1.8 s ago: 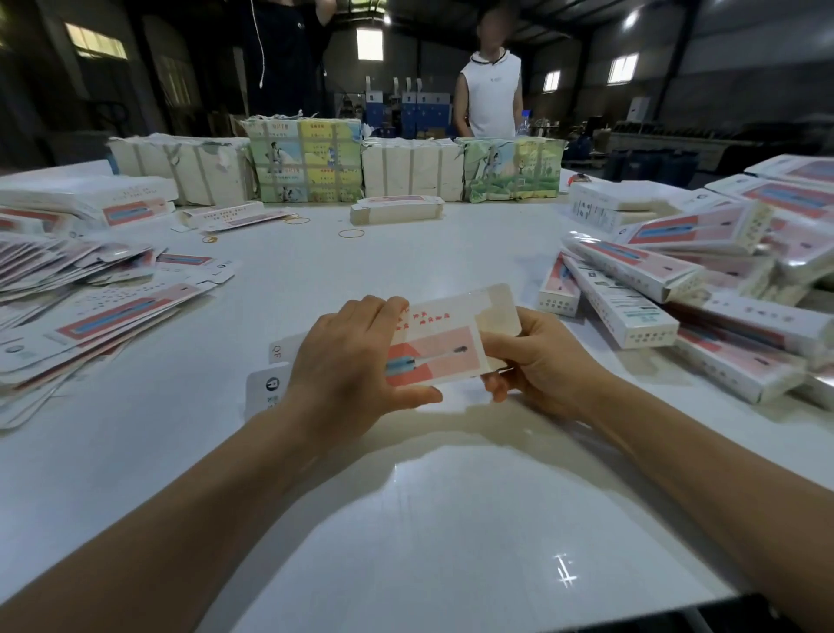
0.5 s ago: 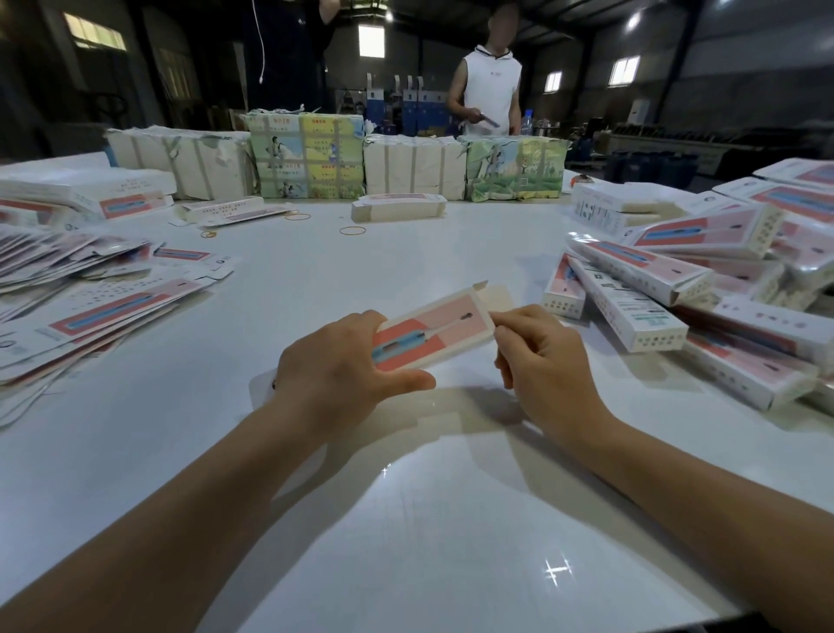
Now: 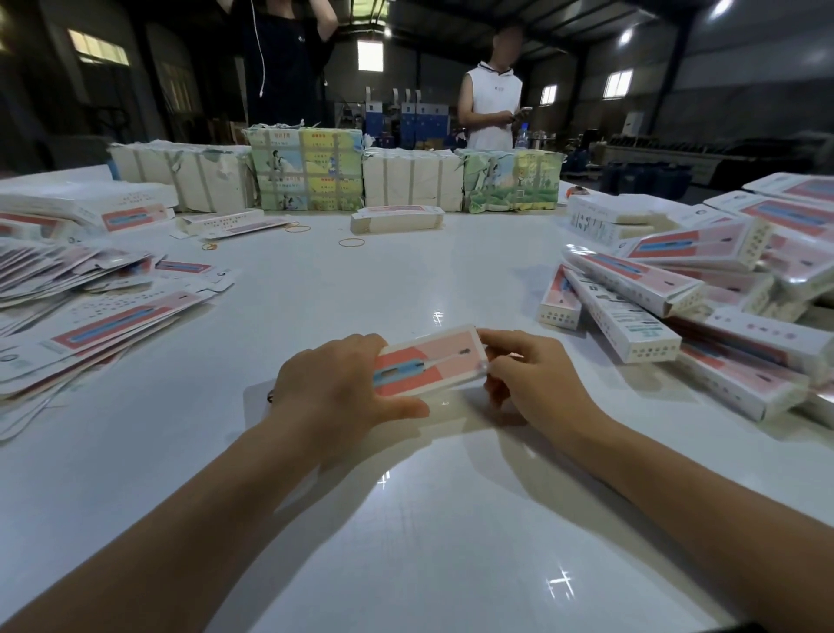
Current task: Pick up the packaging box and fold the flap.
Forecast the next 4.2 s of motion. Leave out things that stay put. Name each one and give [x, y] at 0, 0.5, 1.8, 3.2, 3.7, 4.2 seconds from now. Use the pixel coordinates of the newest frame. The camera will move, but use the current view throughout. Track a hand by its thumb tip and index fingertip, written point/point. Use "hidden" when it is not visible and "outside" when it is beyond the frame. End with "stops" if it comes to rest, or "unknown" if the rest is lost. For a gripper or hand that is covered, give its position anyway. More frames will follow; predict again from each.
pink and white toothbrush box: [388, 373] [400, 369] [398, 370] [383, 367] [444, 297] [825, 196]
left hand: [430, 401]/[388, 359] [452, 398]/[406, 356] [445, 393]/[398, 337] [430, 390]/[387, 342] unknown
right hand: [498, 365]/[457, 336] [484, 333]/[492, 297] [487, 318]/[479, 314] [445, 370]/[444, 303] [483, 338]/[479, 280] outside

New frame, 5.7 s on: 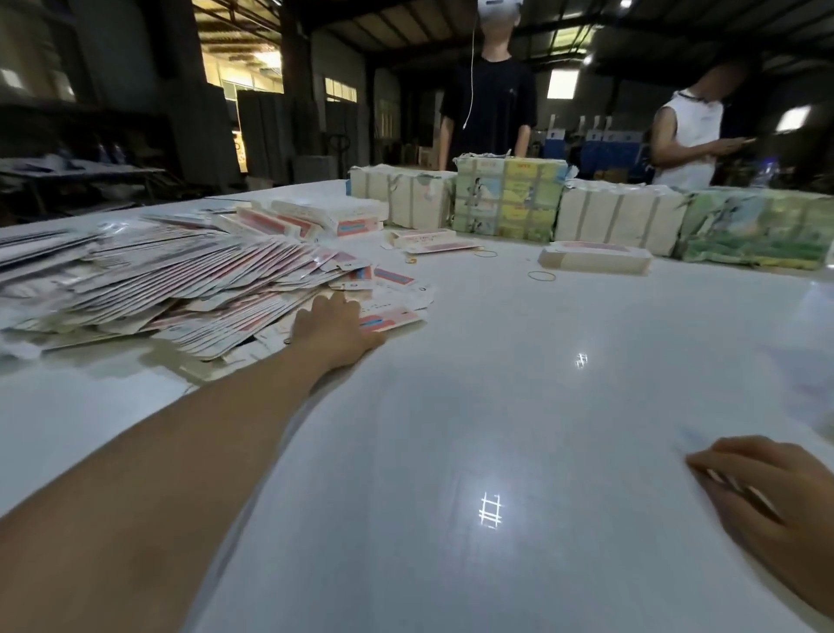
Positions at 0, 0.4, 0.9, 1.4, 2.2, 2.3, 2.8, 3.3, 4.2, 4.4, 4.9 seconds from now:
pink and white toothbrush box: [352, 326] [355, 320] [360, 342] [755, 484] [709, 498] [711, 496] [725, 493] [717, 477] [732, 477] [723, 482] [751, 484]
left hand: [384, 335]/[352, 314] [366, 324]/[356, 332] [381, 349]/[370, 349] [651, 456]/[669, 479] [738, 547]/[693, 409] [741, 534]/[688, 398] [737, 490]/[654, 368] [699, 496]/[643, 411] [682, 487]/[637, 415] [676, 492]/[632, 417] [710, 496]/[643, 418]
right hand: [710, 486]/[691, 478] [708, 496]/[689, 480] [704, 465]/[677, 449] [800, 431]/[787, 455] [761, 484]/[735, 449] [767, 463]/[774, 408] [743, 467]/[715, 437] [735, 461]/[726, 456] [764, 449]/[825, 383] [770, 452]/[766, 417] [772, 439]/outside

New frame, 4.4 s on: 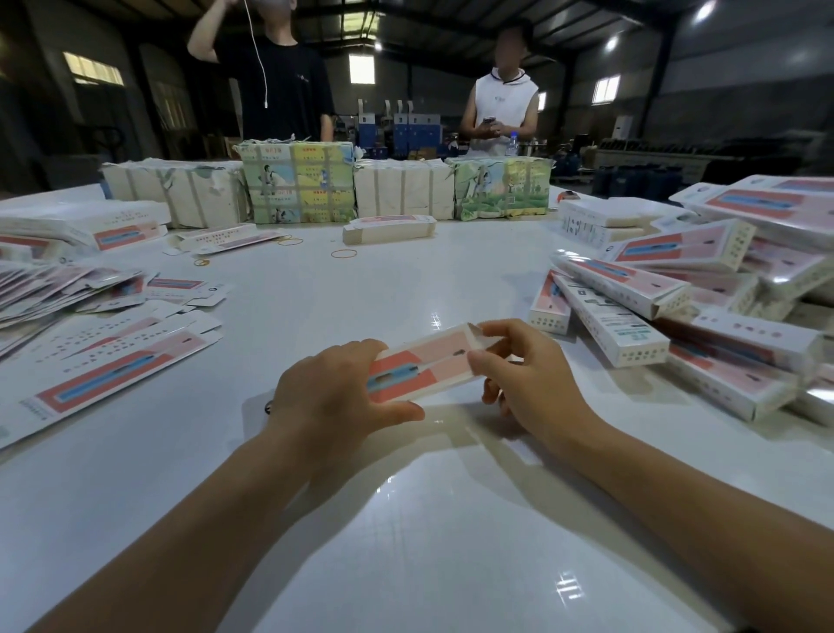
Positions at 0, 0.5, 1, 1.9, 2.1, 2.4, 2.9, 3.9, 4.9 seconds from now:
pink and white toothbrush box: [380, 378] [388, 372] [387, 383] [381, 384] [381, 384] [380, 383] [378, 382] [745, 120] hidden
left hand: [421, 401]/[390, 354] [428, 395]/[395, 352] [437, 399]/[399, 350] [429, 412]/[397, 347] [429, 417]/[393, 357] [430, 412]/[390, 350] [421, 423]/[378, 361] [375, 411]/[386, 382] [401, 384]/[402, 372]
right hand: [472, 349]/[467, 325] [472, 339]/[509, 283] [470, 344]/[461, 347] [476, 335]/[458, 306] [480, 344]/[462, 309] [479, 347]/[442, 319] [447, 366]/[440, 307] [809, 130]/[812, 94] [444, 382]/[428, 370]

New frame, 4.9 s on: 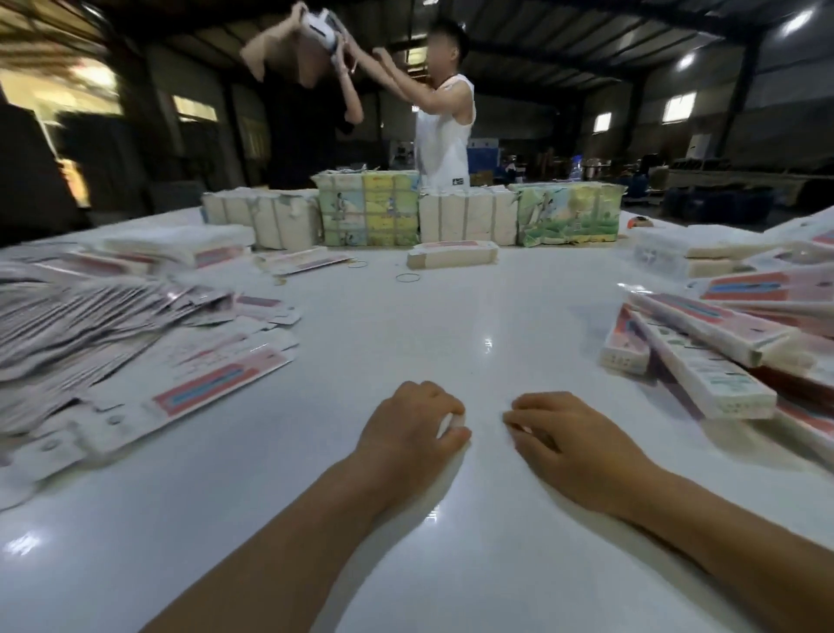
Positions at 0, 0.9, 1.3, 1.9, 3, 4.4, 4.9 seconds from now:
pink and white toothbrush box: [195, 389] [203, 395] [451, 402] [454, 417] [437, 402] [452, 418] [463, 427]
left hand: [466, 418]/[467, 404] [243, 376]/[256, 355] [449, 403]/[504, 347] [513, 437]/[459, 353] [486, 430]/[445, 393] [512, 437]/[469, 402] [531, 448]/[477, 406]
right hand: [511, 420]/[494, 404] [504, 433]/[489, 420] [548, 361]/[530, 379] [531, 389]/[520, 353] [548, 384]/[552, 359] [532, 389]/[551, 333] [536, 386]/[521, 369]

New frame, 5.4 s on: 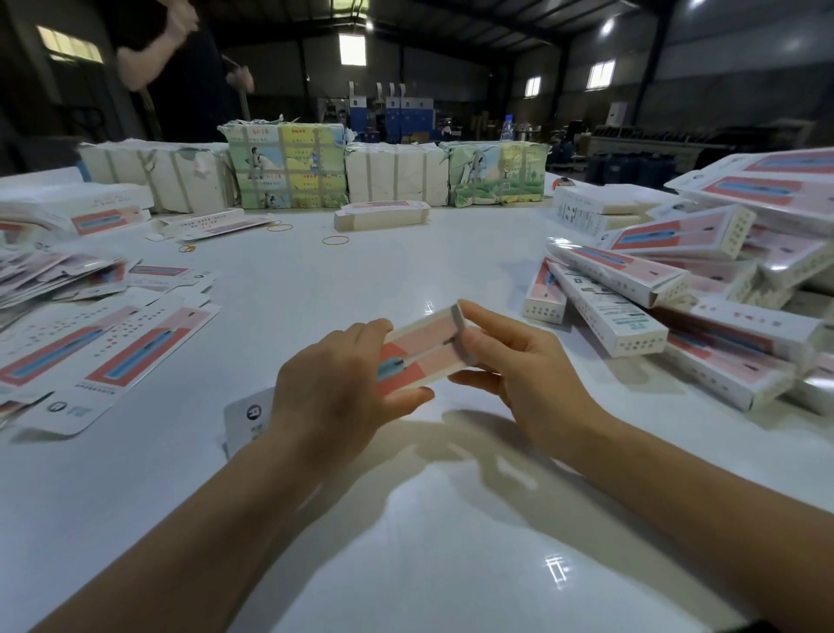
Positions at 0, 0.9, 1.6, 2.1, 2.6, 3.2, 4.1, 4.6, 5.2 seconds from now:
pink and white toothbrush box: [365, 376] [366, 383] [355, 376] [482, 234] [755, 183] [699, 183] stops
pink and white toothbrush box: [126, 356] [126, 356] [126, 356] [126, 356] [126, 356] [126, 356] [114, 348] [349, 375] [377, 372]
left hand: [431, 391]/[391, 329] [422, 409]/[378, 349] [423, 394]/[383, 334] [398, 381]/[386, 329] [388, 399]/[394, 373] [412, 382]/[412, 370] [161, 351]/[90, 323] [391, 368]/[385, 323] [440, 401]/[399, 313]
right hand: [460, 330]/[447, 302] [447, 362]/[430, 338] [434, 383]/[441, 289] [510, 283]/[517, 230] [785, 207]/[769, 187] [471, 360]/[460, 361] [468, 378]/[459, 378] [486, 314]/[478, 321] [474, 331]/[457, 307]

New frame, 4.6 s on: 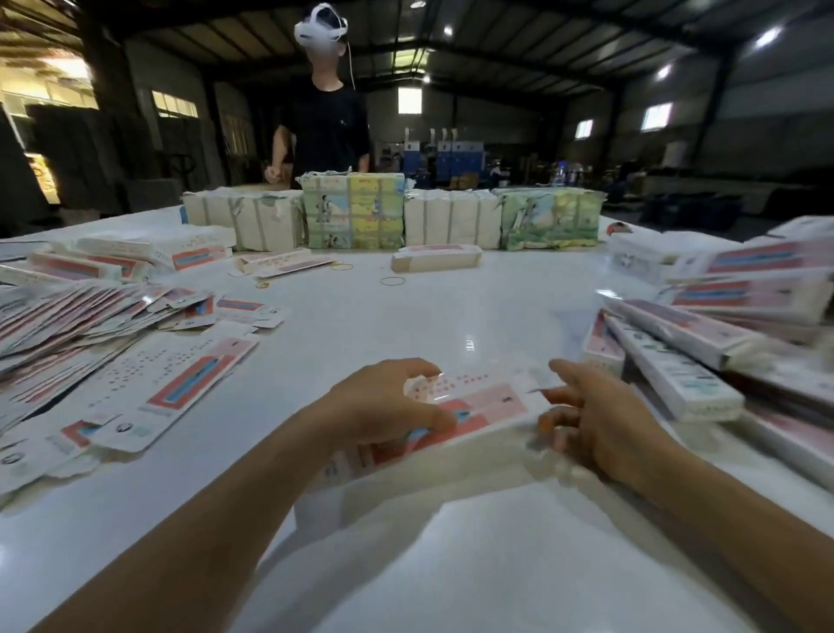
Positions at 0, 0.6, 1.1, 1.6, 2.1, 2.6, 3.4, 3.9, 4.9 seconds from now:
pink and white toothbrush box: [424, 424] [451, 423] [462, 424] [439, 413] [442, 427] [445, 435] [459, 434] stops
left hand: [456, 417]/[448, 370] [503, 454]/[464, 362] [509, 456]/[473, 357] [489, 435]/[451, 394] [500, 451]/[463, 403] [509, 461]/[467, 418] [522, 465]/[481, 406] [509, 449]/[470, 378] [485, 476]/[453, 399]
right hand: [548, 369]/[540, 375] [537, 386]/[520, 361] [522, 404]/[523, 412] [541, 391]/[543, 358] [534, 402]/[526, 369] [534, 407]/[514, 399] [533, 394]/[517, 389] [533, 389]/[517, 374] [551, 388]/[521, 378]

